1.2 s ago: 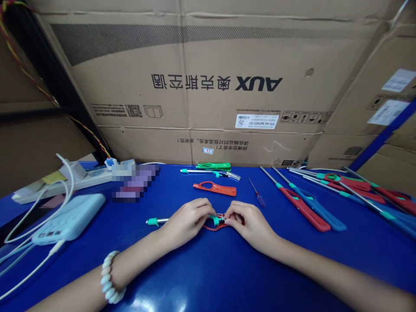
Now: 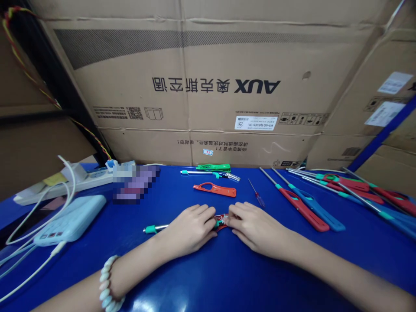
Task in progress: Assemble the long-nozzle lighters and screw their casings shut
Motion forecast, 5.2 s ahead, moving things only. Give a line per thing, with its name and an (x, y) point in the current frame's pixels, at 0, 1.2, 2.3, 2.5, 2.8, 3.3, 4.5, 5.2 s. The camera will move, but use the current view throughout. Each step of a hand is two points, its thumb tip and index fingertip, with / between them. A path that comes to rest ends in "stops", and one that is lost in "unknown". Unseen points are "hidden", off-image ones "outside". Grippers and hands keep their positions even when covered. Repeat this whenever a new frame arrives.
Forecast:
red casing cover half: (216, 189) (218, 191) (216, 198) (216, 198) (218, 197) (219, 204) (221, 220) (221, 218)
left hand: (216, 232)/(212, 228) (211, 215)/(217, 209) (196, 198)/(203, 195) (196, 197)/(200, 201) (198, 196)/(203, 197) (201, 203)/(203, 207) (199, 216)/(205, 218) (204, 221)/(203, 222)
right hand: (233, 229)/(226, 226) (238, 200)/(235, 199) (241, 199)/(230, 196) (242, 198)/(230, 195) (241, 196)/(231, 193) (234, 206)/(229, 201) (233, 227)/(232, 219) (233, 226)/(234, 220)

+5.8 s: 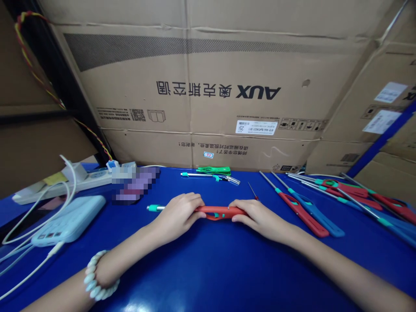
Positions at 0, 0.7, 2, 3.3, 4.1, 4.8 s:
red long-nozzle lighter: (211, 212) (212, 213) (230, 199) (217, 221) (216, 215) (199, 216)
left hand: (205, 212)/(201, 213) (202, 214)/(198, 214) (193, 198)/(195, 189) (214, 220)/(204, 223) (211, 221)/(215, 217) (210, 223)/(218, 214)
right hand: (230, 216)/(230, 217) (232, 217)/(233, 218) (239, 204)/(246, 205) (226, 222)/(232, 225) (227, 226)/(226, 217) (235, 210)/(232, 213)

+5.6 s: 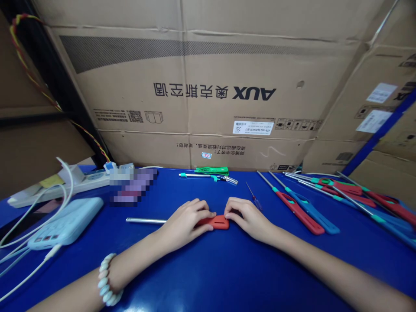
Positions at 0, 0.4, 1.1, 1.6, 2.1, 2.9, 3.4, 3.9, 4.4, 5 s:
red long-nozzle lighter: (198, 223) (198, 224) (198, 225) (198, 227) (197, 226) (197, 227) (197, 227) (198, 230) (201, 236) (201, 236)
small red-handled screwdriver: (255, 198) (255, 198) (255, 198) (255, 198) (258, 192) (239, 201) (240, 201) (241, 203) stops
left hand: (213, 226)/(215, 221) (213, 228)/(214, 223) (215, 229)/(216, 225) (216, 232)/(217, 225) (214, 228)/(224, 220) (215, 229)/(228, 223) (215, 230)/(227, 223) (217, 234)/(230, 226) (222, 240)/(234, 231) (221, 240)/(234, 231)
right hand: (227, 213)/(228, 220) (226, 215)/(228, 222) (226, 219)/(226, 218) (227, 218)/(230, 219) (265, 192)/(268, 196) (243, 199)/(242, 199) (244, 199)/(242, 199) (243, 203)/(239, 198) (239, 210)/(236, 199) (241, 208)/(230, 196)

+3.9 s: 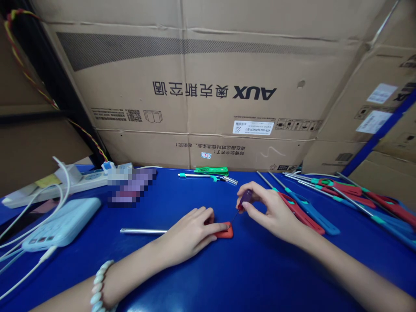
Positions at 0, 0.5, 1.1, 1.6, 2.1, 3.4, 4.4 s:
small red-handled screwdriver: (242, 205) (244, 210) (243, 209) (240, 210) (240, 211) stops
left hand: (216, 235)/(230, 228) (221, 241)/(234, 233) stops
right hand: (243, 204)/(239, 199) (239, 211)/(236, 201) (241, 209)/(230, 197) (242, 210)/(230, 200) (240, 213)/(229, 202) (242, 214)/(225, 206) (243, 215)/(226, 205)

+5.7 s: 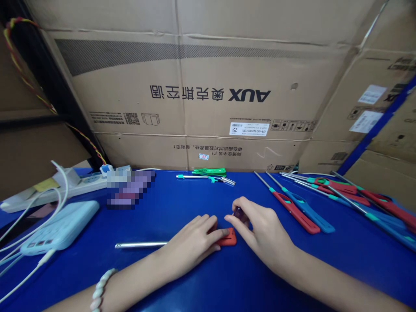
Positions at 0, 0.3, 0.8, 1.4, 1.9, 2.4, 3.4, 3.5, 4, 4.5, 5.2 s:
red long-nozzle lighter: (198, 241) (200, 235) (201, 234) (201, 234) (196, 247) (210, 228) (234, 212) (253, 206) (277, 209) (278, 207) (280, 205)
small red-handled screwdriver: (237, 215) (235, 212) (235, 212) (239, 212) (239, 212) (245, 201) (269, 205) (285, 200) (298, 195) (295, 191) (247, 188)
left hand: (219, 244)/(228, 235) (218, 241)/(231, 231) (217, 240)/(231, 232) (217, 240)/(232, 232) (221, 250)/(229, 235) (201, 234)/(214, 217) (207, 216)/(214, 199) (203, 213)/(212, 195) (202, 214)/(210, 199) (200, 214)/(207, 203) (202, 187)/(206, 180)
right hand: (230, 214)/(233, 218) (236, 213)/(225, 203) (237, 215)/(236, 214) (231, 215)/(240, 213) (230, 216)/(241, 214) (242, 199)/(244, 200) (234, 213)/(236, 215) (249, 199)/(253, 203) (269, 198)/(269, 197) (268, 188)/(265, 191) (256, 203)/(244, 205)

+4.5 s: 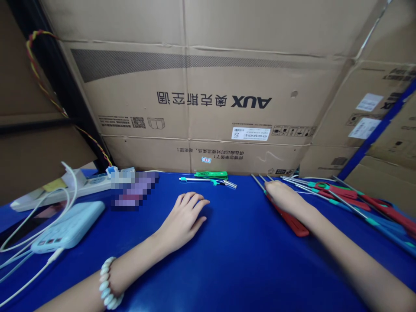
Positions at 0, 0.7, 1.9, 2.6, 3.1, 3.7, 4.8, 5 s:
small red-handled screwdriver: (296, 194) (250, 191) hidden (254, 194) stops
green casing cover half: (211, 173) (213, 173) (213, 189) (212, 214) (211, 202) (213, 211) (217, 213) (217, 213)
green casing base half: (210, 177) (212, 177) (213, 195) (208, 222) (211, 217) (219, 226) stops
metal nozzle with teal trigger and wires: (203, 180) (205, 180) (203, 200) (198, 234) stops
small clear gas tank: (231, 185) (231, 185) (236, 187) (244, 214) (238, 226) (248, 235) (248, 213) (243, 211)
left hand: (204, 216)/(210, 205) (205, 189)/(209, 182) (202, 194)/(203, 196) (196, 220)/(196, 225) (199, 206)/(198, 209) (197, 212)/(199, 215) (223, 206)/(225, 210) (223, 203)/(217, 207)
right hand: (270, 191)/(267, 194) (257, 206)/(246, 207) (242, 203)/(235, 193) (245, 210)/(241, 216) (240, 229)/(235, 230) (249, 240)/(237, 241) (243, 214)/(237, 214) (235, 213)/(232, 210)

